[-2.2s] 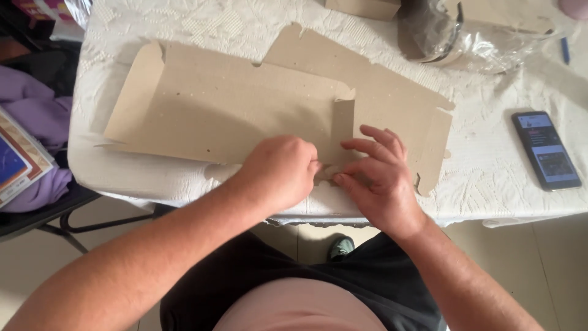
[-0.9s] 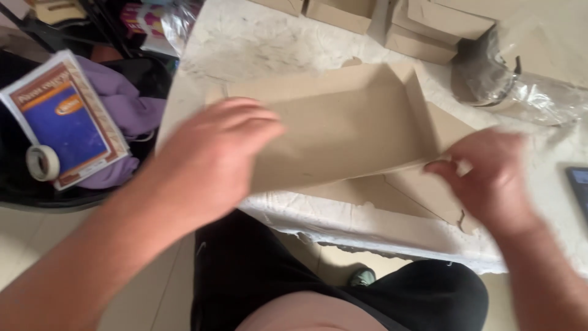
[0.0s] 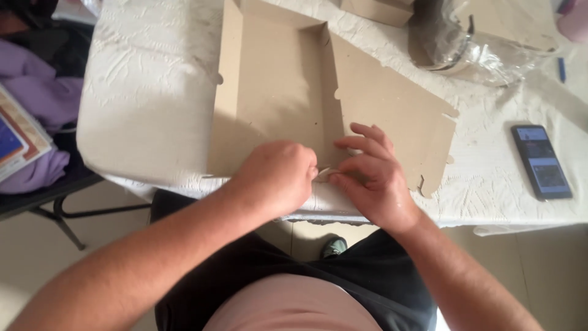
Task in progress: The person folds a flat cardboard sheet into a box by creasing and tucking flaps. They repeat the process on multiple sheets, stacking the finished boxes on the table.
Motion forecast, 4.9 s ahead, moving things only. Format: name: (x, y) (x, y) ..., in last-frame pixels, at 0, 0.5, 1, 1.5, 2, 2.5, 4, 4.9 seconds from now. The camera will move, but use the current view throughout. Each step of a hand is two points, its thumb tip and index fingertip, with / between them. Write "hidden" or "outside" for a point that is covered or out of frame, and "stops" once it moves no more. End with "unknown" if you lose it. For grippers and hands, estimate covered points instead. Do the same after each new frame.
brown cardboard box tray with notched sides: (274, 97) (279, 96) (273, 98) (270, 107) (251, 102) (255, 103) (311, 130) (279, 92)
left hand: (303, 167)/(300, 184) (303, 172)/(309, 179) (311, 177)/(306, 189) (234, 177)/(273, 165) (307, 166)/(308, 172) (311, 159)/(316, 168) (251, 199)/(246, 203) (275, 167)/(280, 178)
right hand: (326, 177)/(337, 172) (318, 177)/(326, 178) (308, 196)/(339, 184) (371, 179)/(385, 119) (337, 189)/(337, 177) (335, 172)/(345, 175) (284, 229)/(279, 197) (294, 180)/(301, 178)

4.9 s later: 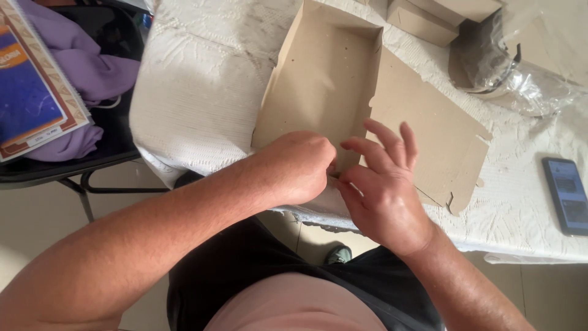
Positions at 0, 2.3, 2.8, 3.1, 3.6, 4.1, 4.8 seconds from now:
brown cardboard box tray with notched sides: (320, 92) (339, 40) (339, 40) (339, 40) (339, 40) (339, 40) (341, 167)
brown cardboard box lid: hidden (446, 125) (374, 135) (369, 124) (371, 120) (381, 102) (393, 98)
left hand: (317, 167)/(319, 179) outside (328, 277)/(310, 176) (353, 228)/(335, 161) (389, 217)/(377, 162) (377, 174)/(362, 145) (333, 161)/(349, 133)
right hand: (335, 183)/(344, 181) (454, 235)/(466, 177) (437, 175)/(417, 172) (455, 137)/(406, 149) (440, 156)/(409, 139) (403, 201)/(426, 144) (400, 189)/(449, 150)

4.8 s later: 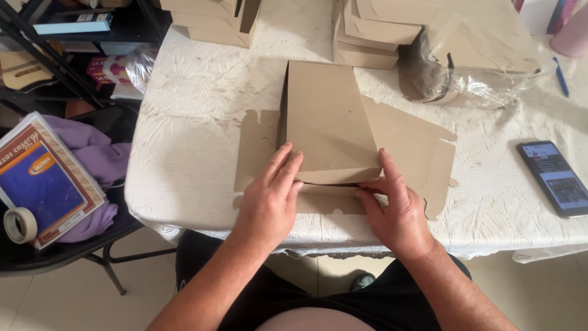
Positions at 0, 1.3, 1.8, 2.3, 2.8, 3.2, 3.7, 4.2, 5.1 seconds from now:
brown cardboard box tray with notched sides: (326, 188) (324, 184) (323, 184) (361, 119) (361, 119) (361, 119) (352, 114) (411, 3) hidden
brown cardboard box lid: (329, 121) (321, 117) (322, 116) (319, 116) (323, 113) (316, 110) (315, 111) (377, 18) outside
left hand: (297, 182)/(299, 157) (284, 173)/(286, 169) (286, 171)/(285, 171) (351, 174)/(369, 157) (357, 174)/(370, 154) (357, 174)/(361, 152) (288, 141)/(274, 133) (265, 160)/(259, 125) (232, 147)/(229, 130)
right hand: (363, 194)/(386, 152) (354, 179)/(366, 163) (357, 179)/(365, 163) (362, 191)/(378, 170) (366, 187)/(373, 178) (376, 177)/(387, 167) (340, 153)/(359, 125) (388, 103)/(409, 63) (314, 198)/(308, 193)

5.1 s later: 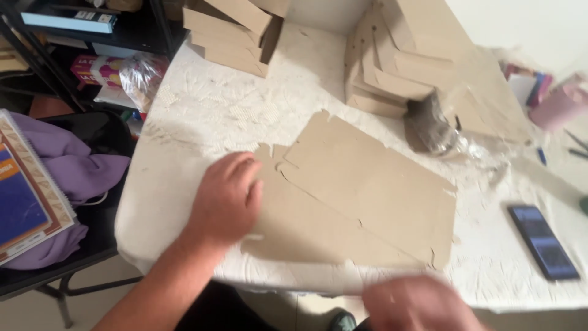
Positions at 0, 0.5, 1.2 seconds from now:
left hand: (258, 182)/(258, 164) (285, 201)/(269, 163) (310, 192)/(276, 126)
right hand: (359, 259)/(346, 248) (393, 247)/(407, 216) (383, 151)/(406, 140)

